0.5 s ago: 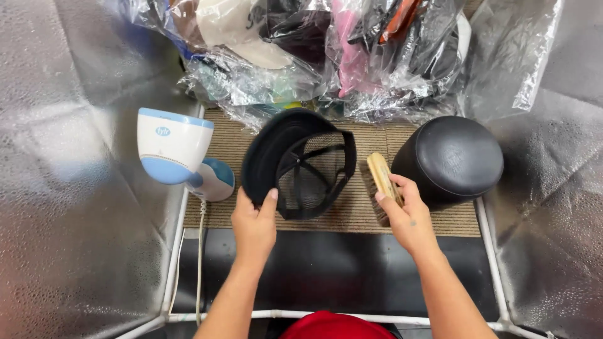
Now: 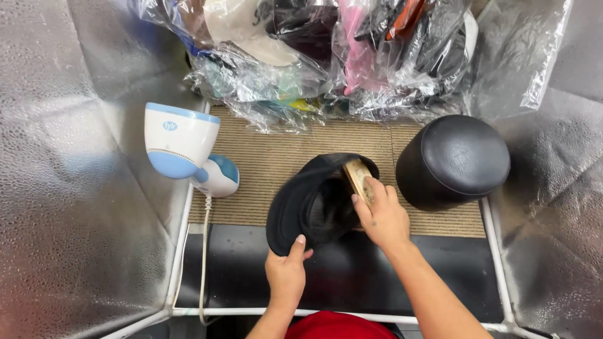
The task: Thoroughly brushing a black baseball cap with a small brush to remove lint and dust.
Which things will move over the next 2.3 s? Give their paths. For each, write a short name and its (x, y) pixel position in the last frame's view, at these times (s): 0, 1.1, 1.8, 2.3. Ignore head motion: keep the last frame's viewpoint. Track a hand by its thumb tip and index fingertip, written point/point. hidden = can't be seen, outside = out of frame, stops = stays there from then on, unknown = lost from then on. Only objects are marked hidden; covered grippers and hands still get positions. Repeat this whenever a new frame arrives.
black baseball cap: (318, 202) (312, 212) (332, 200) (332, 210)
small wooden brush: (358, 183) (353, 184) (314, 216) (342, 200)
left hand: (300, 237)/(296, 229) (302, 260)/(286, 239) (319, 245)/(316, 228) (315, 242)/(317, 227)
right hand: (357, 198)/(366, 181) (357, 202)/(365, 179) (323, 229)/(315, 206) (347, 212)/(334, 183)

